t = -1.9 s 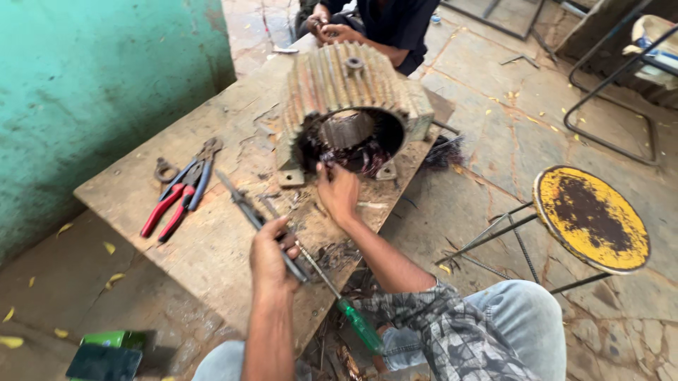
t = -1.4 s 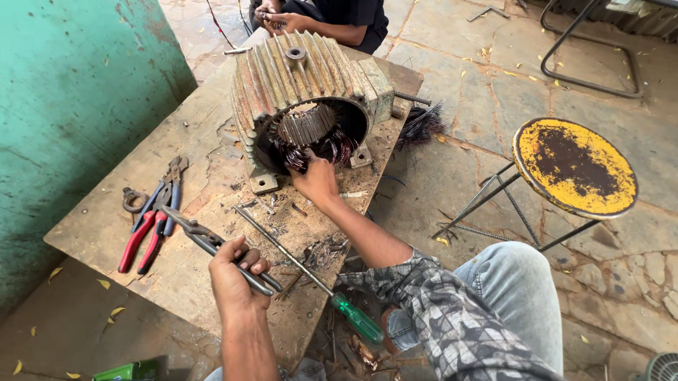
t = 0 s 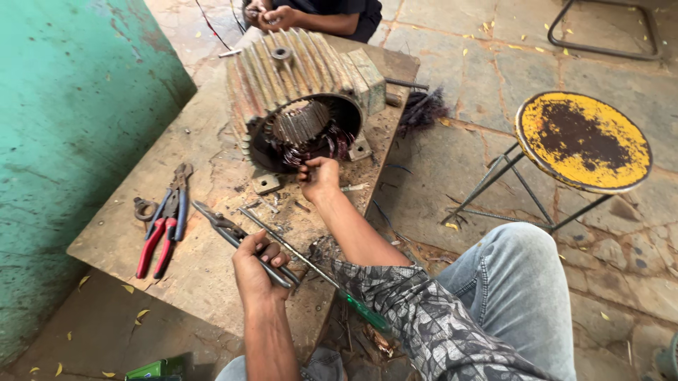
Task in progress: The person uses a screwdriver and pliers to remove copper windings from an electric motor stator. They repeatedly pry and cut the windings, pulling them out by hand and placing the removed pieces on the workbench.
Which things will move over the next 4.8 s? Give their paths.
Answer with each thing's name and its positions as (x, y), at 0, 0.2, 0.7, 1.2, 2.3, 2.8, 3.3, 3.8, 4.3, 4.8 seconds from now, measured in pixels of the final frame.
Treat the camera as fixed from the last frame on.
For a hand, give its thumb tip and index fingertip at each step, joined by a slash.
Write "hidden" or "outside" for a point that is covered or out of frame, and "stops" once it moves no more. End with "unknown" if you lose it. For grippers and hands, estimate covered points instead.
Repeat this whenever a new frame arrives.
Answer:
grey metal snips (cutting pliers): (242, 239) (234, 243) (231, 244) (296, 229) (240, 226) (234, 234) (242, 230) (246, 233) (241, 233) (189, 250)
long green-handled screwdriver: (316, 270) (316, 270) (316, 270) (316, 270) (325, 279) (356, 241) (346, 229) (339, 223) (338, 231) (327, 213)
left hand: (259, 230)/(253, 245) (251, 231)/(248, 248) (249, 233)/(246, 249) (317, 238)/(315, 242) (275, 235)/(269, 240) (267, 237)/(266, 248) (273, 233)/(274, 246) (277, 235)/(277, 248) (273, 234)/(273, 247) (226, 246)/(231, 254)
right hand: (311, 161)/(314, 161) (313, 161)/(316, 163) (318, 160)/(323, 166) (342, 247)/(334, 246) (348, 310)/(356, 319) (373, 282)/(382, 290) (361, 271)/(371, 276) (356, 264)/(361, 265) (354, 273)/(344, 263) (339, 250)/(326, 245)

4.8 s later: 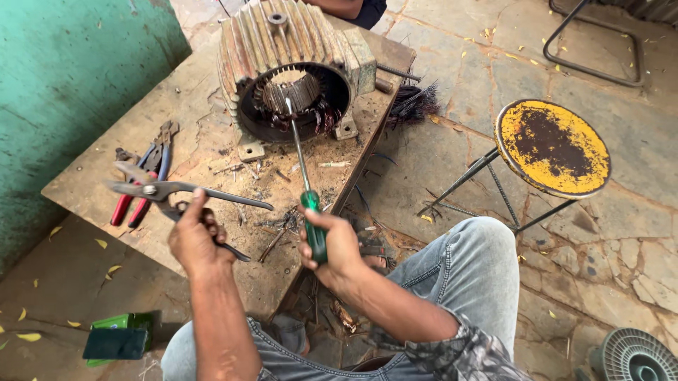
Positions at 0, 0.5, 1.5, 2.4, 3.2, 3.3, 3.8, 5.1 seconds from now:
grey metal snips (cutting pliers): (165, 195) (148, 205) (322, 169) (312, 154) (310, 144) (311, 141) (310, 142) (198, 218)
long green-handled screwdriver: (305, 180) (318, 227) (264, 234) stops
left hand: (203, 196)/(206, 204) (179, 199)/(188, 207) (323, 170)/(330, 191) (317, 145)/(331, 171) (331, 149)/(330, 163) (329, 150)/(327, 162) (334, 139)/(326, 161) (207, 234)/(195, 244)
right hand: (311, 212)/(300, 208) (325, 293)/(327, 274) (329, 202)/(330, 210) (313, 176)/(318, 177) (317, 173)/(316, 181) (322, 170)/(319, 184) (322, 168)/(321, 183) (299, 133)/(303, 121)

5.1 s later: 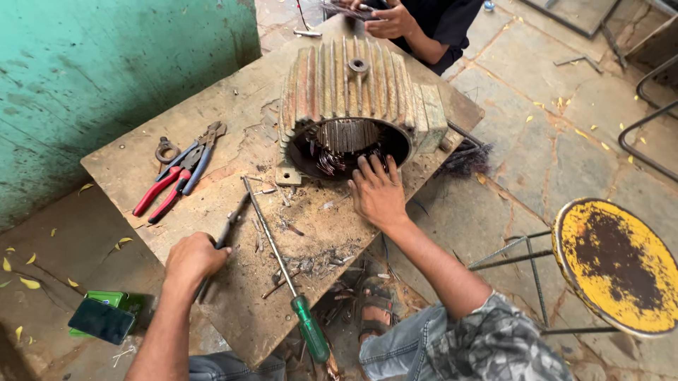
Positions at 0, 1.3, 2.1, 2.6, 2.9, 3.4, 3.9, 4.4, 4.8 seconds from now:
grey metal snips (cutting pliers): (225, 236) (240, 237) (242, 235) (240, 239) (237, 239) (244, 255) (240, 245) (190, 179) (203, 188)
long green-handled screwdriver: (285, 271) (285, 271) (285, 271) (285, 271) (285, 271) (285, 271) (285, 274) (281, 274) (265, 256)
left hand: (228, 256)/(213, 262) (255, 247)/(247, 245) (257, 244)/(248, 240) (256, 245)/(248, 241) (256, 243)/(246, 241) (237, 233)/(233, 233) (233, 273)/(225, 272) (191, 212)/(180, 206) (259, 238)/(256, 251)
right hand: (352, 184)/(359, 172) (316, 170)/(322, 176) (335, 160)/(335, 166) (344, 168)/(330, 174) (337, 170)/(304, 183) (328, 283)/(347, 293) (303, 344)/(333, 346) (297, 333)/(318, 346) (279, 320)/(293, 334)

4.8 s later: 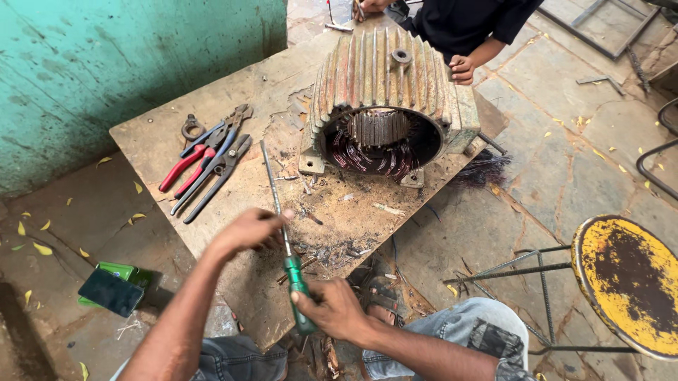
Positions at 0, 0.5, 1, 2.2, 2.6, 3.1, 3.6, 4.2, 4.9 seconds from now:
long green-handled screwdriver: (285, 235) (211, 190) (228, 197) (219, 206) (224, 197) (218, 194) stops
left hand: (279, 217)/(275, 230) (214, 201)/(206, 188) (219, 205)/(218, 191) (215, 212)/(198, 213) (222, 201)/(213, 199) (235, 202)/(225, 201) stops
right hand: (296, 296)/(308, 312) (328, 277)/(344, 282) (337, 269)/(347, 271) (449, 208)/(419, 193) (390, 234)/(382, 219) (356, 273)/(354, 259) (353, 277)/(352, 264) stops

